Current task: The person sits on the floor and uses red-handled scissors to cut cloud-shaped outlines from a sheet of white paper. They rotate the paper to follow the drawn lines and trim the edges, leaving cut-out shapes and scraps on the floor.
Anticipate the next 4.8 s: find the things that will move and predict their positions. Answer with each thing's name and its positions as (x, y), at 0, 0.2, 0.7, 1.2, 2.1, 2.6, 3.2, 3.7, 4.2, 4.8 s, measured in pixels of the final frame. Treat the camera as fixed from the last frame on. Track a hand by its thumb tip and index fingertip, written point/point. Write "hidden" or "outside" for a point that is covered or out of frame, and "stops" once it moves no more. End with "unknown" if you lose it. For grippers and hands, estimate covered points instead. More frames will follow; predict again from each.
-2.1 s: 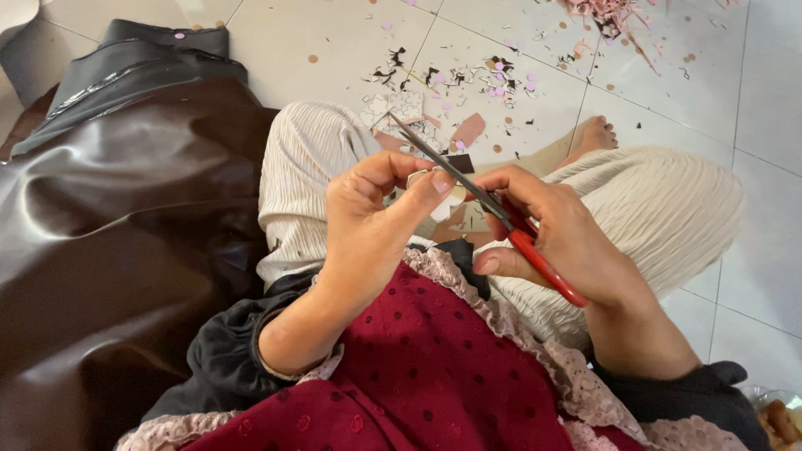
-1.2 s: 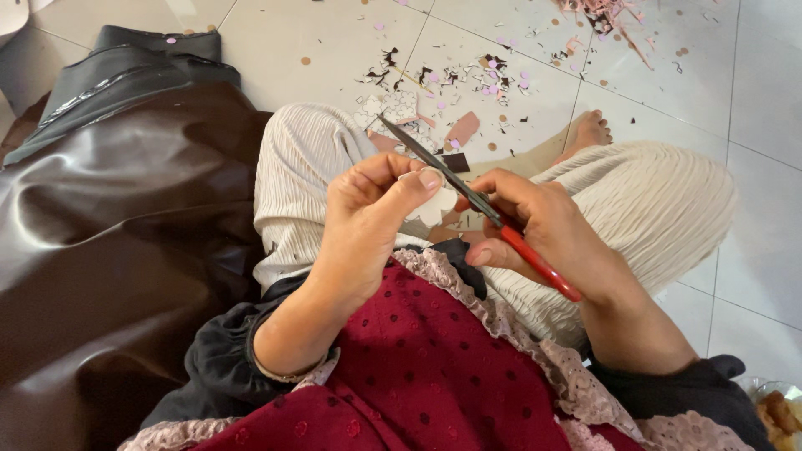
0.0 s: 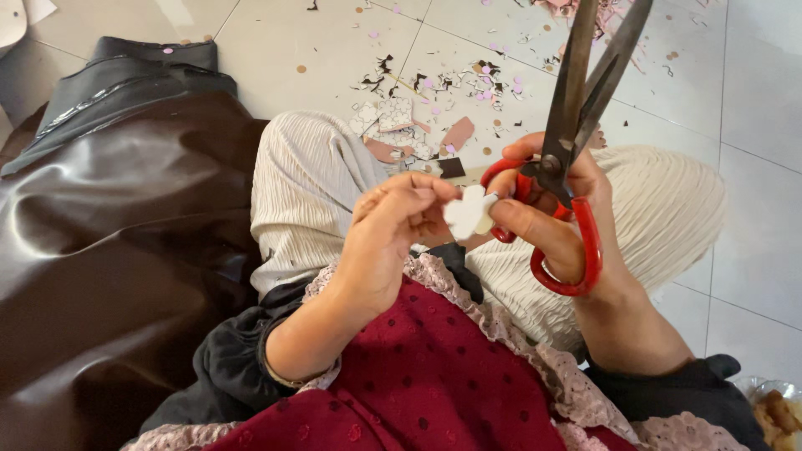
red-handled scissors: (553, 163) (555, 162) (570, 157) (532, 172) (477, 211) (471, 213) (486, 207) (480, 220) (481, 222) (489, 211)
small white flower-shaped cutout: (470, 212) (471, 213) (481, 210) (437, 202) (421, 192) (413, 197) (383, 174) (362, 177) stops
left hand: (421, 193)/(445, 197) (446, 195)/(452, 193) (452, 198)/(454, 192) (439, 197)/(433, 187) (427, 206)/(411, 181) (427, 212)/(412, 189) (394, 188)/(375, 167) (380, 184)/(361, 161) (378, 187)/(360, 164) (373, 181)/(360, 158)
right hand: (501, 206)/(514, 155) (504, 207)/(515, 155) (514, 195)/(531, 142) (496, 226)/(497, 164) (446, 285)/(470, 162) (449, 284)/(472, 168) (486, 294)/(462, 202) (468, 291)/(461, 216) (467, 291)/(466, 222) (476, 278)/(466, 211)

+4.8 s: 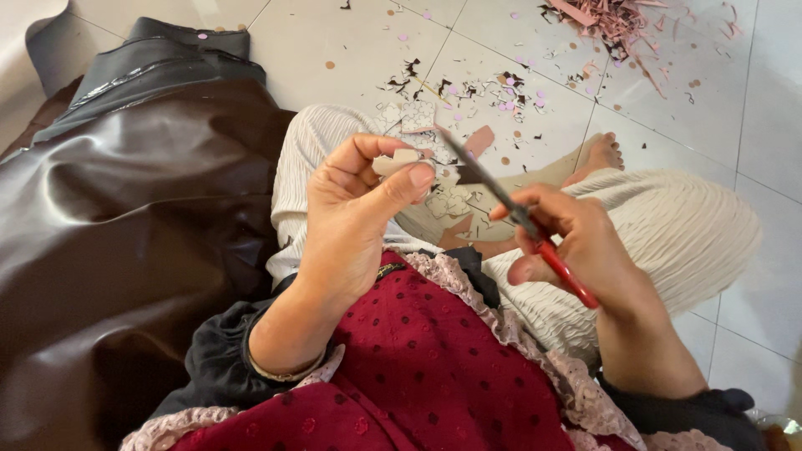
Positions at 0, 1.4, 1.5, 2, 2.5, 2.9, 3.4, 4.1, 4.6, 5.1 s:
red-handled scissors: (519, 214) (525, 210) (517, 214) (516, 215) (513, 220) (511, 219) (513, 216) (521, 226) (522, 232) (521, 233)
small white flower-shaped cutout: (401, 164) (436, 169) (431, 170) (431, 167) (435, 174) (435, 181) (431, 182) (427, 198) stops
left hand: (416, 173)/(404, 150) (432, 176)/(441, 145) (435, 176)/(439, 138) (427, 171)/(425, 148) (429, 176)/(425, 156) (424, 168)/(430, 158) (424, 171)/(423, 152) (429, 186)/(428, 167) (428, 194)/(424, 181) (427, 194)/(424, 179)
right hand: (501, 278)/(495, 213) (498, 269)/(502, 203) (492, 275)/(494, 209) (502, 279)/(491, 212) (492, 275)/(493, 223) (486, 273)/(496, 219) (493, 280)/(504, 211) (531, 305)/(502, 228) (515, 299)/(508, 233) (512, 293)/(509, 242)

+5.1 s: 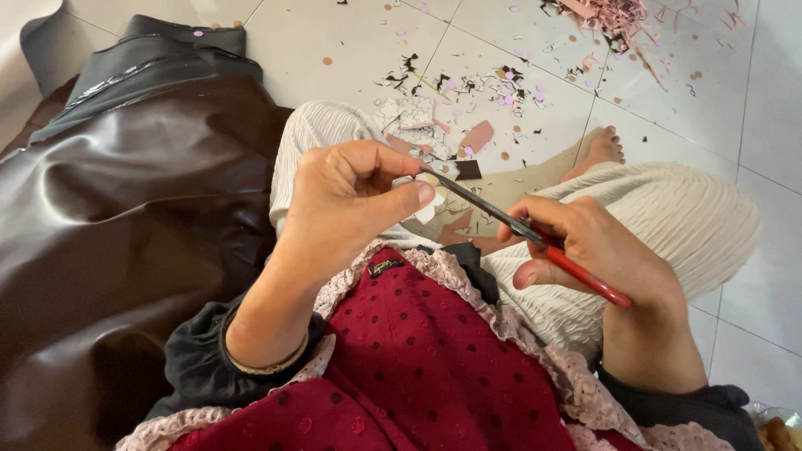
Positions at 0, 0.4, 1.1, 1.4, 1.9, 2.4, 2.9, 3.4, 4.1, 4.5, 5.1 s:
red-handled scissors: (520, 228) (517, 226) (516, 231) (509, 219) (571, 156) (560, 154) (551, 142) (491, 185) (484, 196) stops
small white flower-shaped cutout: (425, 198) (416, 194) (413, 192) (410, 177) (431, 170) (486, 201) (477, 176) (439, 169) (441, 173) stops
left hand: (424, 189)/(421, 175) (421, 190)/(417, 170) (418, 190)/(416, 168) (411, 176)/(412, 153) (420, 166)/(417, 144) (473, 190)/(470, 184) (467, 181)/(462, 166) (443, 170)/(437, 140) (449, 177)/(433, 143) (449, 180)/(434, 144) (445, 184)/(425, 148)
right hand: (510, 288)/(508, 237) (536, 306)/(501, 239) (532, 288)/(498, 248) (525, 297)/(492, 224) (551, 208)/(541, 137) (507, 211)/(520, 149) (500, 199)/(517, 140) (481, 256)/(458, 165) (490, 266)/(455, 189) (514, 264)/(460, 195) (541, 268)/(467, 200)

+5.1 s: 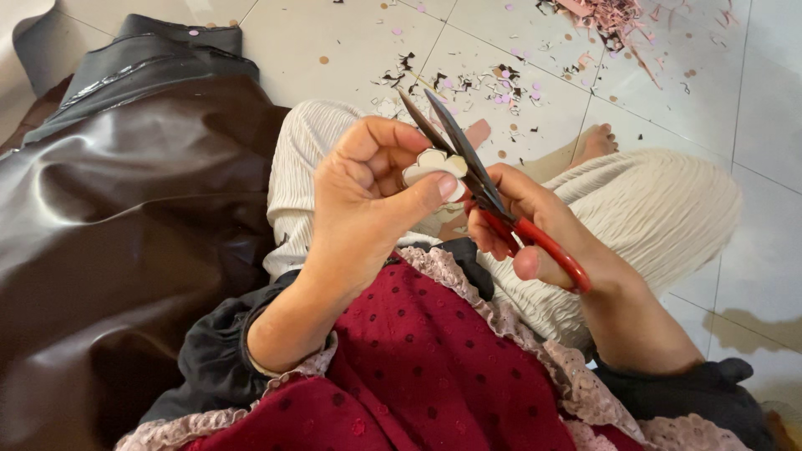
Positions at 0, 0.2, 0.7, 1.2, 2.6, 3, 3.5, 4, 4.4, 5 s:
red-handled scissors: (485, 197) (483, 186) (526, 180) (759, 112) (580, 183) (579, 189) (643, 189) (764, 277) (684, 288) (757, 262)
small white flower-shaped cutout: (436, 174) (434, 171) (428, 158) (429, 147) (510, 210) (509, 209) (550, 201) hidden hidden hidden
white paper piece with two drawn cloud outlines: hidden hidden hidden hidden (476, 180) (476, 180) (476, 180) (476, 180) (454, 185) (459, 179)
left hand: (442, 182)/(422, 146) (444, 177)/(421, 144) (441, 167)/(409, 137) (436, 146)/(416, 134) (489, 199)/(490, 200) (492, 200)/(495, 193) (472, 183)/(481, 154) (438, 171)/(439, 145) (448, 196)/(450, 181) (454, 181)/(456, 168)
right hand: (538, 264)/(465, 198) (535, 259)/(460, 200) (556, 240)/(487, 198) (740, 181)/(704, 103) (525, 214)/(543, 177) (528, 214)/(549, 177) (586, 210)/(618, 174) (733, 262)/(759, 260) (686, 282)/(676, 287) (716, 250)/(748, 242)

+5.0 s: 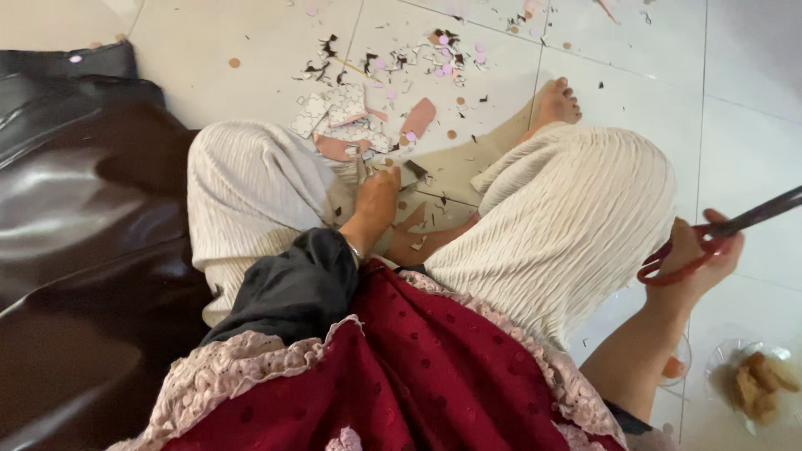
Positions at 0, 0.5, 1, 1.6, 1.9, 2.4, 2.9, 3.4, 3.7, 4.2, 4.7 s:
red-handled scissors: (723, 231) (752, 280) (407, 278) (386, 305) (386, 306) (385, 306) (395, 307) (393, 316) (398, 314) stops
white paper piece with two drawn cloud outlines: (402, 178) (369, 164) (252, 230) (237, 235) (248, 241) (282, 256) (296, 269) (312, 275) (318, 273) (310, 267) (269, 258)
left hand: (397, 180)/(398, 166) (369, 140)/(380, 154) (259, 240)/(263, 191) (288, 276)/(255, 225) (295, 276)/(263, 224) (328, 290)/(298, 248) (340, 300)/(307, 263) (352, 306)/(320, 263) (359, 303)/(324, 260) (350, 308)/(313, 244) (314, 300)/(278, 229)
right hand: (679, 221)/(712, 208) (729, 273)/(694, 228) (388, 326)/(379, 271) (369, 362)/(367, 292) (369, 368)/(367, 292) (384, 383)/(365, 285) (411, 388)/(374, 286) (409, 402)/(365, 282) (421, 392)/(374, 283) (436, 389)/(378, 278) (401, 367)/(373, 284)

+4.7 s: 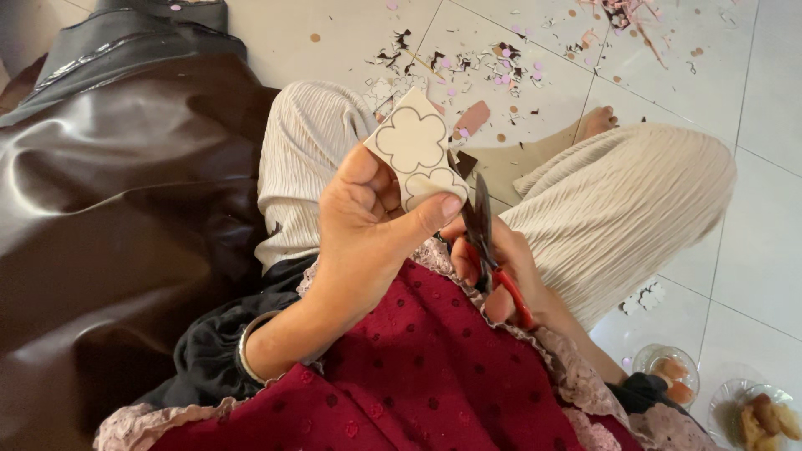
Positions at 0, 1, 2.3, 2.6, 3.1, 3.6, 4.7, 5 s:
red-handled scissors: (484, 251) (487, 254) (486, 257) (486, 258) (486, 261) (496, 264) stops
white paper piece with two drawn cloud outlines: (417, 154) (400, 152) (397, 146) (400, 146) (409, 155) (414, 168) stops
left hand: (448, 197)/(426, 134) (434, 197)/(420, 132) (431, 189)/(412, 129) (428, 195)/(410, 135) (437, 204)/(416, 137) (431, 220)/(425, 150) (424, 200)/(425, 164) (426, 196)/(427, 162)
right hand: (493, 284)/(450, 230) (497, 294)/(450, 238) (517, 320)/(458, 247) (510, 319)/(454, 249) (504, 316)/(458, 253) (512, 325)/(473, 266) (500, 319)/(473, 265) (496, 314)/(473, 265)

